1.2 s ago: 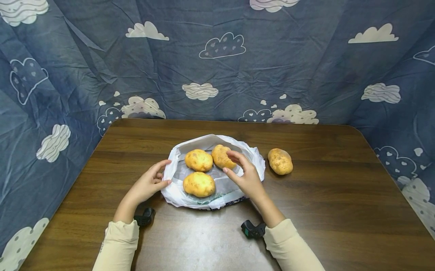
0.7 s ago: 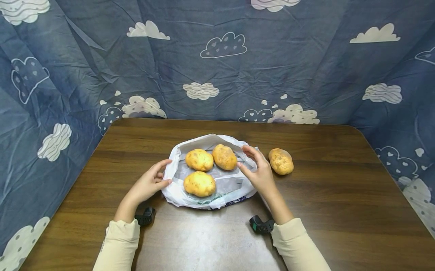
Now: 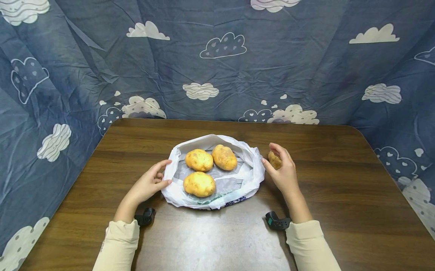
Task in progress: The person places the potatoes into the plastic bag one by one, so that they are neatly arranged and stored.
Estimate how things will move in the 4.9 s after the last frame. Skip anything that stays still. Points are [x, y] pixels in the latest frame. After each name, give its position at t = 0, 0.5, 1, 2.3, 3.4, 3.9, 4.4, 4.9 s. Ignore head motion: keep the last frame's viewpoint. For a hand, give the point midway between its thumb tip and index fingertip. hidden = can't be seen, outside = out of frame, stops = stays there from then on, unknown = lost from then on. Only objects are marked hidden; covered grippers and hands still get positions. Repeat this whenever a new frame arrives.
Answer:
yellow-brown potato: [279, 160] [279, 160] [280, 161] [281, 158] [256, 158] [237, 167] [228, 173] [228, 175]
right hand: [272, 152] [286, 152] [287, 155] [288, 154] [264, 156] [243, 164] [234, 171] [233, 172]

